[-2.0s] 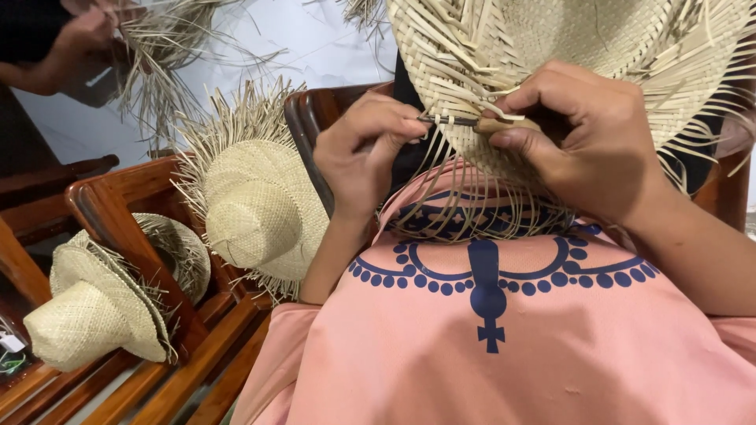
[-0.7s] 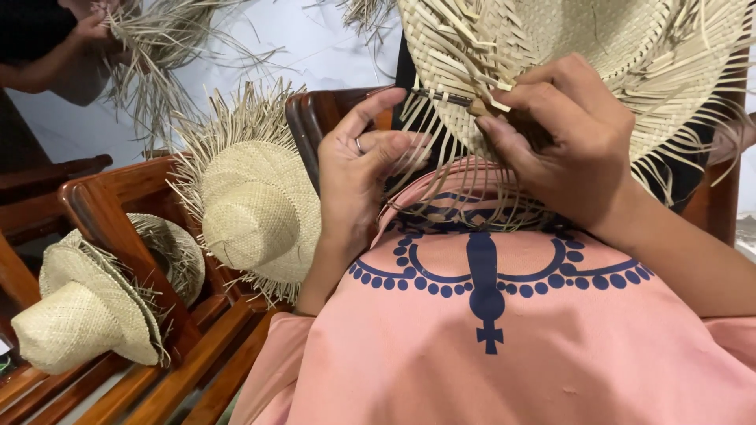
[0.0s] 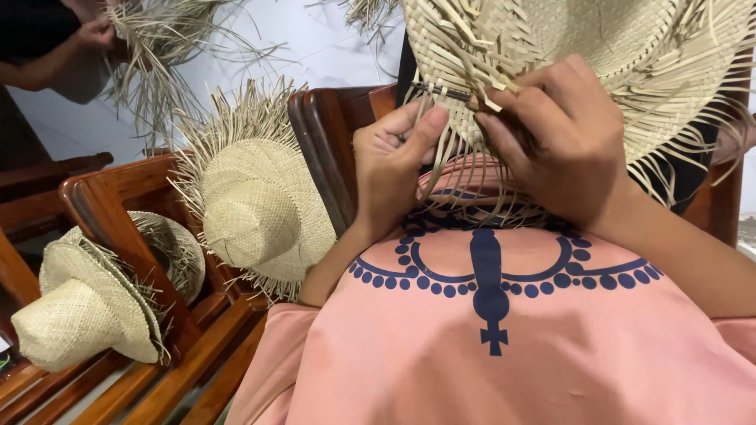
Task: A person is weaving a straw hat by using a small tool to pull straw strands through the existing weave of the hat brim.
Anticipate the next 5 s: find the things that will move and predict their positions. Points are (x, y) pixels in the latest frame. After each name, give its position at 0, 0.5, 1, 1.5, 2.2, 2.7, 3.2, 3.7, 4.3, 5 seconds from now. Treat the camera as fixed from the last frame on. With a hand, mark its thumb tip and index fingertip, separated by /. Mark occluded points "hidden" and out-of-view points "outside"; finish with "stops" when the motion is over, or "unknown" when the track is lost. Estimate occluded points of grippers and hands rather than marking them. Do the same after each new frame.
wooden-handled metal weaving tool: (475, 102) (516, 129) (560, 138) (572, 142) (635, 145) (636, 18) hidden hidden hidden hidden
left hand: (443, 112)/(451, 99) (446, 106)/(462, 120) (451, 114)/(433, 79) (443, 104)/(446, 95) (454, 102)/(452, 107) (450, 111)/(449, 97) (454, 119)/(451, 101) (451, 117)/(456, 121) (446, 116)/(453, 104) (447, 117)/(452, 106)
right hand: (475, 106)/(500, 99) (537, 141)/(521, 115) (592, 140)/(566, 128) (601, 141)/(574, 128) (570, 165)/(576, 152) (540, 5)/(555, 11) unknown

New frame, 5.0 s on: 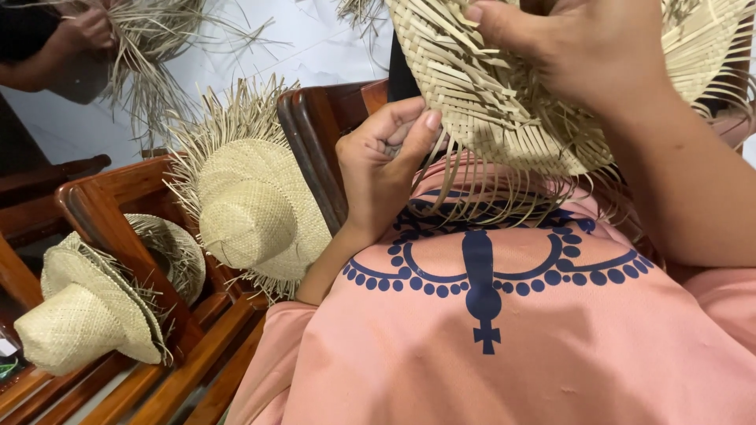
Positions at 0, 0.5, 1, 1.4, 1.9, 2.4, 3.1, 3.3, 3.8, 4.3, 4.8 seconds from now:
unfinished woven straw hat: (560, 50) (563, 47) (575, 44) (573, 44) (583, 44) (584, 45) (577, 44) (574, 45) (571, 46) stops
wooden-handled metal weaving tool: hidden hidden (550, 109) (542, 111) (532, 115) (526, 111) (509, 111) (497, 108) (493, 112) stops
left hand: (434, 118)/(439, 106) (441, 119)/(447, 114) (452, 118)/(454, 131) (452, 119)/(456, 121) (462, 115)/(461, 126) (463, 113)/(470, 115) (455, 116)/(458, 116) (451, 112)/(453, 117) (445, 114)/(448, 128) (454, 117)/(456, 114) (448, 116)/(452, 116)
right hand: (468, 3)/(498, 12) (480, 0)/(549, 36) (506, 106)/(527, 98) (549, 88)/(576, 20) (530, 156)/(532, 106) (526, 143)/(525, 106) (516, 132)/(509, 102) (504, 137)/(504, 104) (494, 138)/(497, 112) (509, 144)/(497, 112) (505, 135)/(494, 116)

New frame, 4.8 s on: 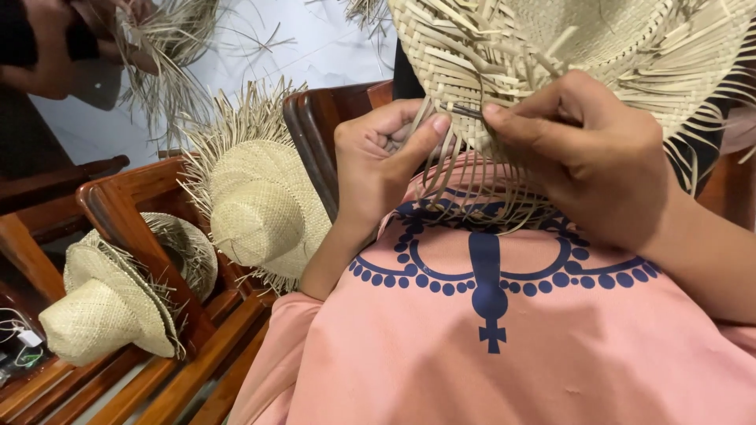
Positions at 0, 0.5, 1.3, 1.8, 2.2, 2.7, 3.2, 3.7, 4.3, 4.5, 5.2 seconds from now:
unfinished woven straw hat: (565, 54) (564, 51) (564, 41) (558, 38) (560, 40) (567, 36) (555, 38) stops
wooden-handled metal weaving tool: (487, 116) (486, 109) (473, 104) (466, 111) (467, 112) (471, 108) (456, 114) (465, 110) (464, 111) (461, 109) (448, 102)
left hand: (443, 119)/(448, 118) (451, 118)/(452, 128) (437, 125)/(429, 98) (408, 128)/(408, 106) (407, 108)/(402, 89) (406, 125)/(420, 115) (405, 132)/(420, 136) (411, 113)/(406, 100) (417, 100)/(418, 93) (406, 94)/(406, 88) (416, 100)/(430, 103)
right hand: (501, 138)/(490, 118) (494, 129)/(493, 104) (473, 106)/(480, 93) (472, 123)/(476, 110) (471, 122)/(475, 108) (464, 115)/(484, 102) (450, 118)/(471, 109) (456, 116)/(477, 107) (453, 118)/(477, 107) (450, 116)/(477, 108) (458, 107)/(459, 93)

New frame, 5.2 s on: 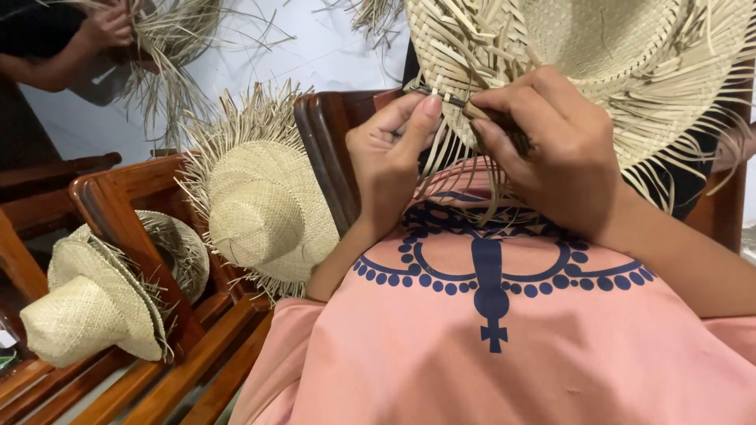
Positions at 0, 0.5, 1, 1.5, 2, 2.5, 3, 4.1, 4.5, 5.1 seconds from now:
unfinished woven straw hat: (575, 52) (584, 56) (587, 59) (587, 60) (584, 61) (585, 60) (590, 56) stops
wooden-handled metal weaving tool: (467, 106) (492, 123) (534, 135) (542, 142) (628, 82) (552, 97) hidden (529, 115) (522, 118) (517, 117)
left hand: (435, 103)/(447, 107) (446, 110)/(451, 103) (451, 116)/(452, 97) (470, 114)/(465, 131) (451, 116)/(463, 111) (471, 118)/(474, 103) (472, 117)/(469, 132) (473, 117)/(473, 123) stops
right hand: (476, 111)/(478, 98) (546, 153)/(494, 113) (572, 179)/(537, 126) (561, 168)/(536, 129) (596, 90)/(587, 84) (504, 101)/(567, 128) (569, 115)/(544, 54) (533, 129)/(531, 114) (523, 152)/(520, 119) (529, 130)/(519, 115)

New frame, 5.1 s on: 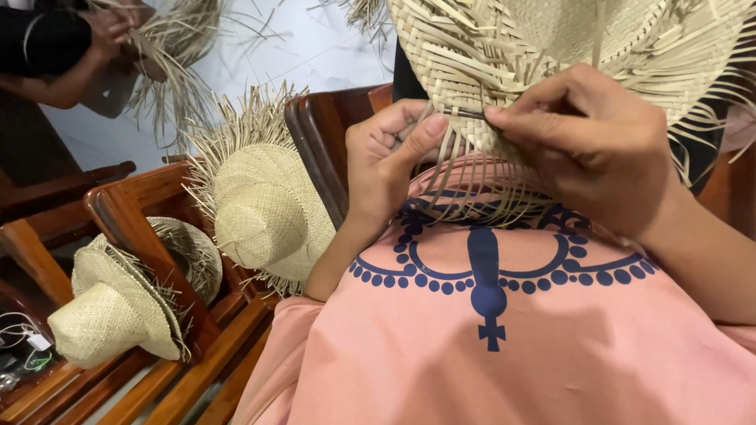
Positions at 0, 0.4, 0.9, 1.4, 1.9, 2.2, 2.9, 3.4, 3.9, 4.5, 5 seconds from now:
wooden-handled metal weaving tool: (491, 117) (490, 111) (476, 114) (473, 117) (468, 114) (472, 119) (475, 117) (471, 119) (469, 111) (470, 115) (464, 102)
left hand: (442, 122)/(450, 120) (443, 125)/(448, 132) (411, 130)/(434, 140) (392, 103)/(440, 110) (402, 181)/(406, 178) (418, 122)/(394, 110) (412, 116)/(383, 113) (426, 114)/(422, 104) (410, 111)/(407, 113) (420, 105)/(417, 90) (398, 109)/(399, 121)
right hand: (506, 129)/(492, 115) (517, 108)/(495, 108) (480, 112)/(479, 100) (477, 119)/(478, 106) (474, 112)/(477, 103) (471, 122)/(477, 111) (473, 121)/(484, 111) (471, 125)/(479, 113) (471, 120)/(478, 103) (468, 125)/(480, 110) (471, 106)/(474, 96)

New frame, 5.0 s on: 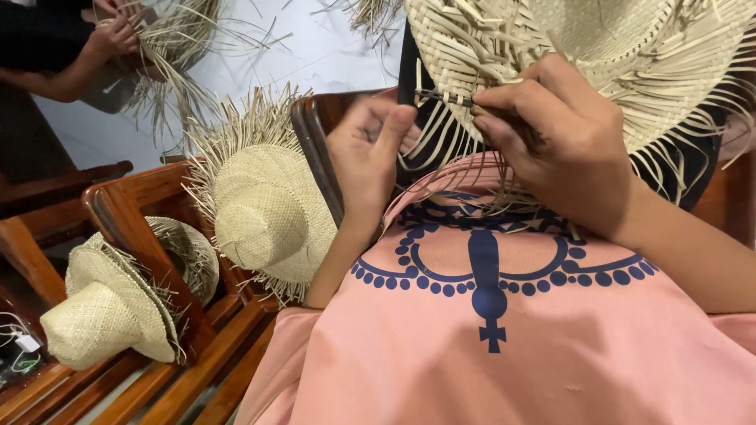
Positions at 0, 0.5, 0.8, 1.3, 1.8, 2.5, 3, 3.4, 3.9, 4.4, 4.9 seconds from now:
wooden-handled metal weaving tool: (475, 103) (479, 119) (506, 124) (534, 137) (541, 139) (583, 29) (578, 53) (538, 107) (538, 75) (537, 115) (534, 113)
left hand: (409, 109)/(408, 121) (451, 112)/(460, 111) (453, 115)/(454, 99) (445, 110)/(446, 106) (461, 116)/(452, 126) (456, 128)/(459, 117) (448, 128)/(446, 105) (454, 126)/(458, 97) (457, 124)/(452, 96) (461, 120)/(447, 90) (456, 117)/(441, 94)
right hand: (481, 107)/(485, 97) (495, 133)/(476, 108) (519, 180)/(504, 116) (538, 179)/(523, 120) (540, 146)/(534, 120) (510, 38)/(518, 31) (489, 81)/(526, 69) (482, 118)/(533, 107) (511, 121)/(515, 56) (532, 162)/(542, 113) (543, 129)/(535, 111)

